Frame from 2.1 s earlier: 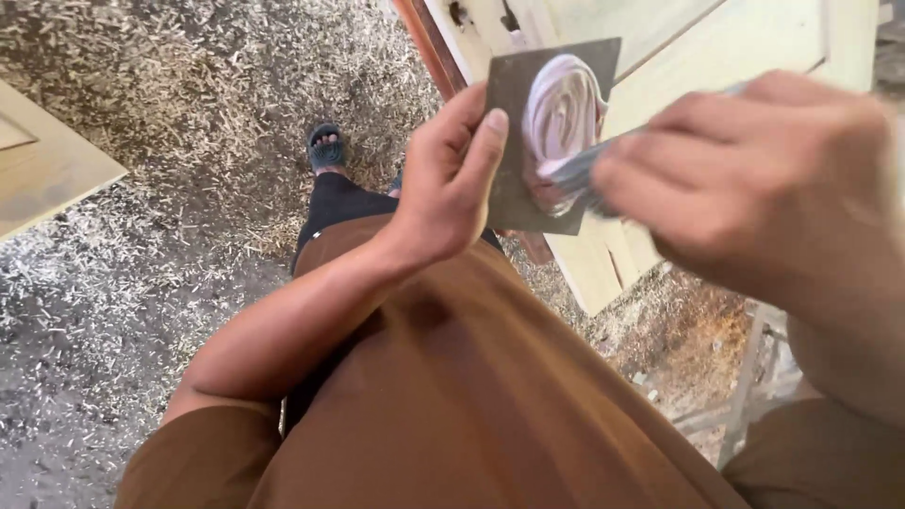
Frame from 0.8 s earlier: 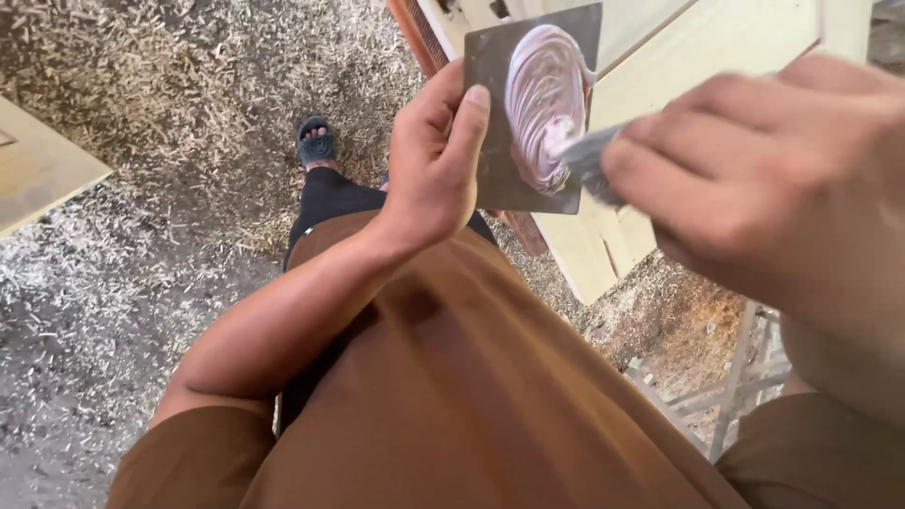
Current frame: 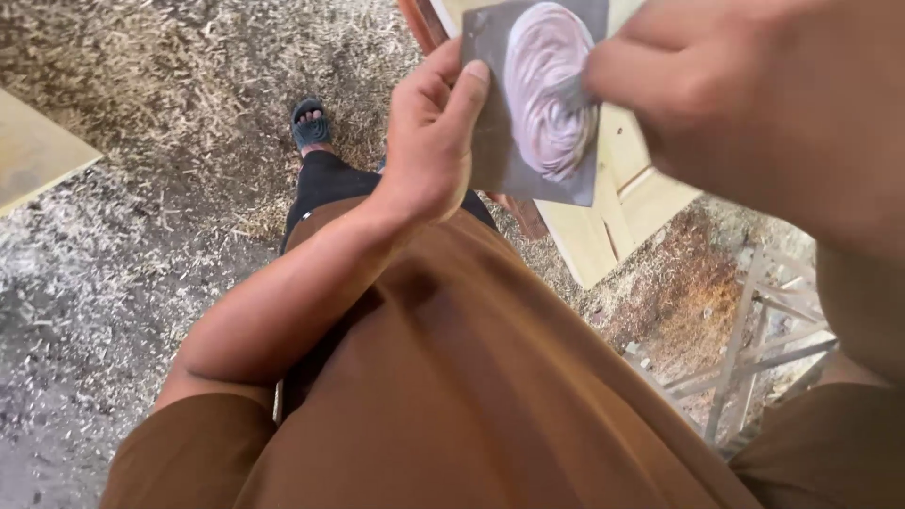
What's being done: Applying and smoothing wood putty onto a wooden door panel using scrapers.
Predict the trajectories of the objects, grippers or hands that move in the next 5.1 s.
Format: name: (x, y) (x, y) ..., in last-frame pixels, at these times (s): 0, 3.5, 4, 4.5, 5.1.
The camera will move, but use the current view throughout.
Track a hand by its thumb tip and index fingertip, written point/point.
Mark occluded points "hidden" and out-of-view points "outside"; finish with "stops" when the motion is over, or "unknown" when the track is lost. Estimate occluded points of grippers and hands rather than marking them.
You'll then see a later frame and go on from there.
gray metal scraper plate: (532, 99) (509, 81) (513, 114) (512, 100) (509, 88)
dark green scraper: (575, 89) (576, 46) (560, 113) hidden hidden
left hand: (483, 70)/(510, 55) (450, 40)/(473, 8) (462, 76)/(482, 50) (459, 69)/(483, 44) (466, 58)/(491, 34)
right hand: (653, 80)/(640, 90) (768, 25)/(773, 27) (618, 92)/(592, 112) (628, 114)/(604, 127) (627, 134)/(619, 137)

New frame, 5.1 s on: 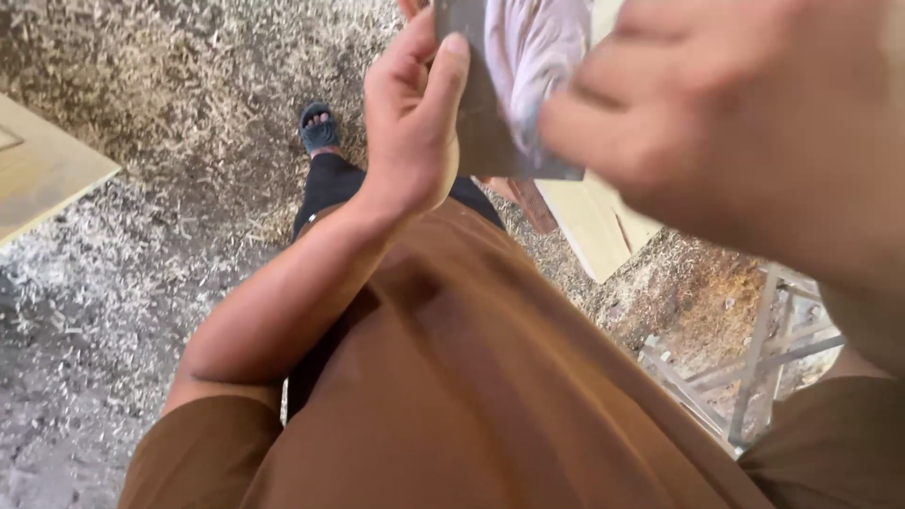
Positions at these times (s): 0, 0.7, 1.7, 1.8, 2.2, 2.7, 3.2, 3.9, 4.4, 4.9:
gray metal scraper plate: (509, 73) (503, 51) (540, 63) (531, 61) (542, 81) (523, 61) (514, 56) (523, 136) (532, 30) (544, 31)
dark green scraper: hidden (542, 14) (610, 14) (569, 82) (625, 29) (634, 66) (615, 130) (617, 115) (615, 177) (606, 164)
left hand: (463, 45)/(488, 19) (452, 18)/outside (491, 29)/(519, 4) (495, 40)/(525, 14) (494, 51)/(522, 25) (467, 30)/outside (464, 42)/outside (491, 93)/(521, 70) (477, 28)/outside (498, 49)/(514, 19)
right hand: (632, 112)/(624, 114) (603, 37)/(584, 43) (634, 38)/(647, 53) (633, 48)/(651, 67) (650, 31)/(655, 63) (660, 50)/(652, 75) (564, 159)/(594, 154) (613, 109)/(627, 74) (594, 206)/(594, 189) (575, 195)/(576, 172)

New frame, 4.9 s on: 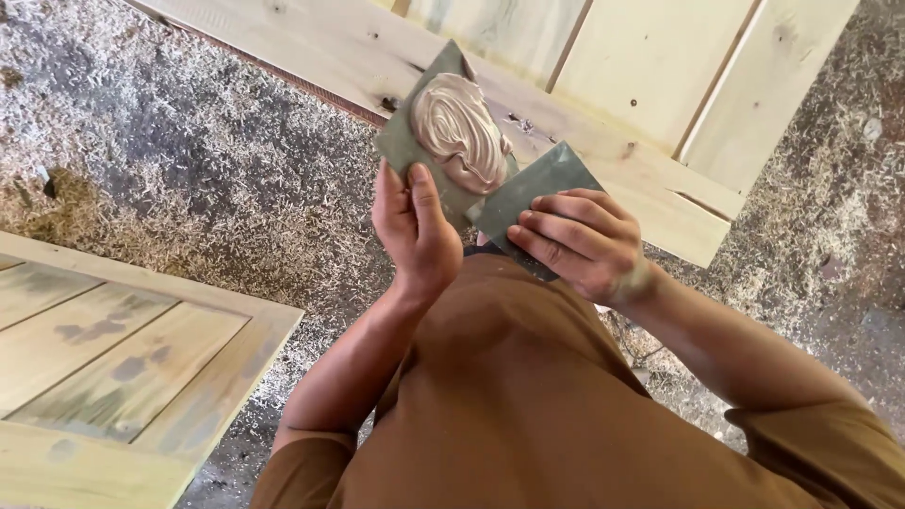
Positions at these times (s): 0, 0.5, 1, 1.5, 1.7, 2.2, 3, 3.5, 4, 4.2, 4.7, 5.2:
gray metal scraper plate: (445, 136) (475, 150) (485, 198) (526, 215) (528, 197) (497, 222) (473, 157) (480, 164) (503, 177) (495, 163) (377, 183) (375, 198)
dark green scraper: (540, 206) (547, 174) (600, 102) (591, 158) (606, 196) (572, 153) (534, 235) (702, 165) (591, 146) (567, 154) (537, 112) (550, 101)
left hand: (417, 169)/(421, 142) (450, 183)/(459, 157) (458, 205)/(462, 208) (493, 182)/(514, 156) (485, 172)/(504, 148) (466, 190)/(486, 169) (435, 155)/(447, 140) (442, 157)/(460, 142) (465, 158)/(482, 145) (451, 146)/(459, 132) (341, 176)/(356, 160) (343, 196)/(354, 179)
right hand: (529, 241)/(513, 227) (518, 214)/(504, 209) (585, 141)/(584, 139) (591, 157)/(602, 116) (596, 193)/(602, 162) (566, 156)/(571, 113) (521, 270)/(518, 273) (680, 166)/(684, 153) (568, 181)/(558, 178) (555, 185)/(543, 184) (543, 132)/(518, 136) (564, 116)/(540, 132)

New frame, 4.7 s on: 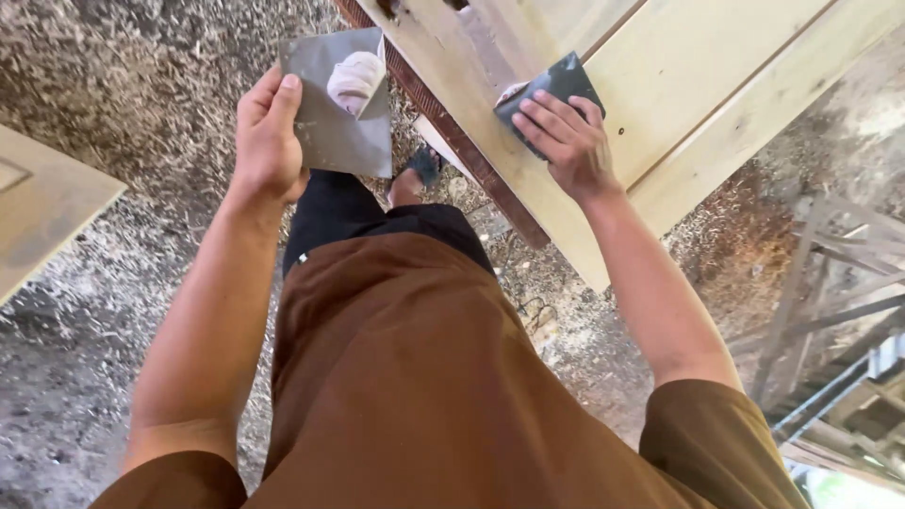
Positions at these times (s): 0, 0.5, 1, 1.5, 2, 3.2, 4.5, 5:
gray metal scraper plate: (339, 103) (325, 118) (338, 127) (425, 116) (447, 88) outside (301, 77) (437, 95)
dark green scraper: (549, 103) (566, 98) (569, 126) (521, 176) (644, 114) (539, 40) (558, 100) (496, 144)
left hand: (291, 72)/(318, 58) (279, 97)/(302, 79) (291, 107)/(312, 89) (374, 111)/(385, 92) (390, 76)/(409, 43) outside (242, 76)/(254, 48) (377, 91)/(398, 67)
right hand: (544, 127)/(519, 119) (571, 121)/(542, 126) (571, 152)/(539, 148) (545, 199)/(528, 197) (637, 121)/(632, 105) (536, 73)/(506, 69) (568, 130)/(528, 130) (514, 197)/(500, 189)

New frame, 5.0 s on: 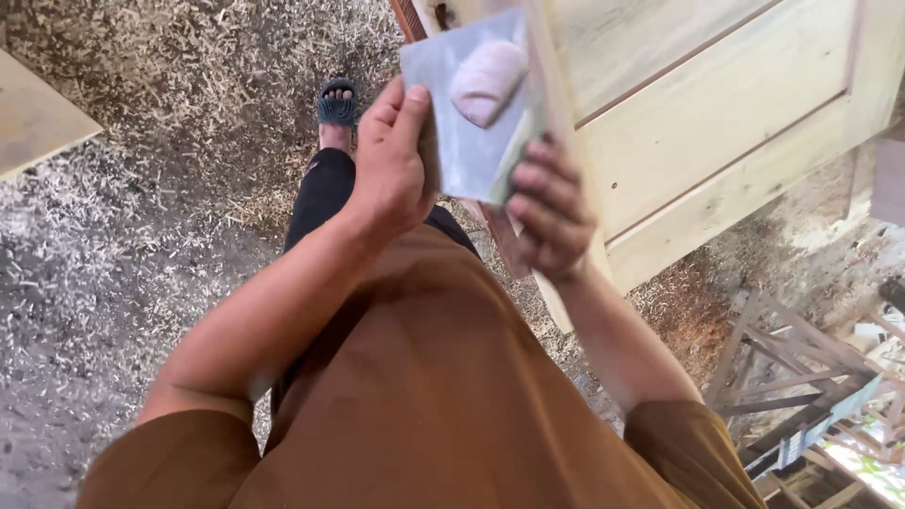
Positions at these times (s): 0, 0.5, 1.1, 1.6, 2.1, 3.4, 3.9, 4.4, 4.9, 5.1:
gray metal scraper plate: (471, 106) (476, 102) (353, 67) (334, 101) (328, 121) (463, 129) outside outside outside outside
dark green scraper: (520, 158) (559, 93) (522, 39) (574, 143) (522, 79) (602, 160) (487, 95) (438, 5) outside outside
left hand: (417, 87)/(441, 71) (439, 67)/(463, 61) (297, 38)/(315, 63) (285, 78)/(306, 70) (269, 100)/(287, 95) (425, 91)/(441, 93) outside outside outside outside
right hand: (525, 210)/(515, 199) (537, 147)/(506, 146) (535, 72)/(497, 58) (578, 151)/(542, 155) (553, 95)/(507, 83) (611, 168)/(582, 157) (489, 115)/(496, 72) (440, 48)/(478, 8) outside outside

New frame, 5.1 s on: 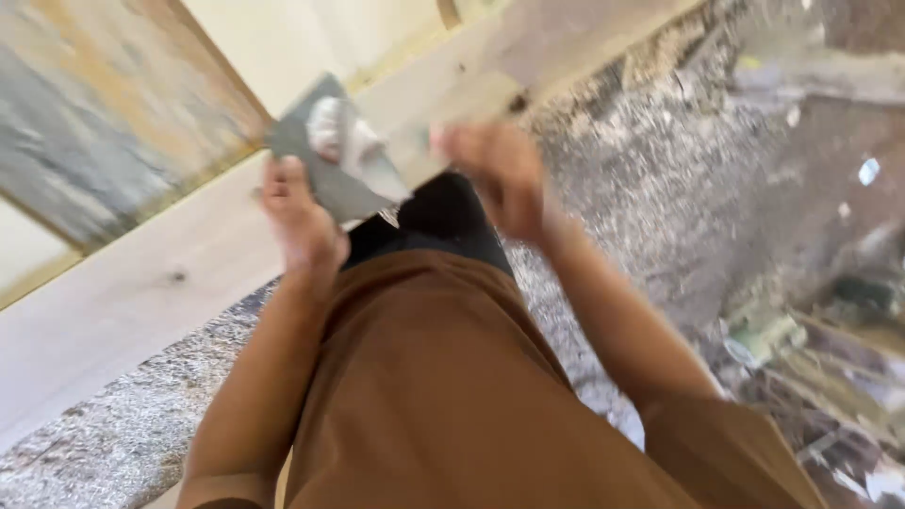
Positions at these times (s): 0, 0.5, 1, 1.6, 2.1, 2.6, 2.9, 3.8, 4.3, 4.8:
gray metal scraper plate: (337, 153) (409, 149) (354, 123) (317, 129) (389, 117) (427, 144) (463, 164) (449, 126) (467, 129) (364, 127)
dark green scraper: (431, 141) (542, 138) (505, 87) (469, 68) (460, 197) (509, 225) (616, 128) (531, 201) (597, 169) (561, 99)
left hand: (297, 151)/(313, 135) (362, 139)/(380, 122) (308, 122)/(324, 101) (270, 146)/(279, 117) (348, 128)/(365, 104) (379, 141)/(398, 112) (410, 154)/(434, 126) (403, 123)/(422, 99) (426, 117)/(444, 107) (322, 131)/(339, 125)
right hand: (471, 167)/(439, 157) (517, 172)/(507, 166) (512, 105)/(484, 97) (490, 65)/(466, 45) (463, 245)/(451, 245) (508, 285)/(511, 284) (621, 140)/(591, 144) (527, 243)/(537, 237) (591, 185)/(574, 184) (556, 126)/(540, 118)

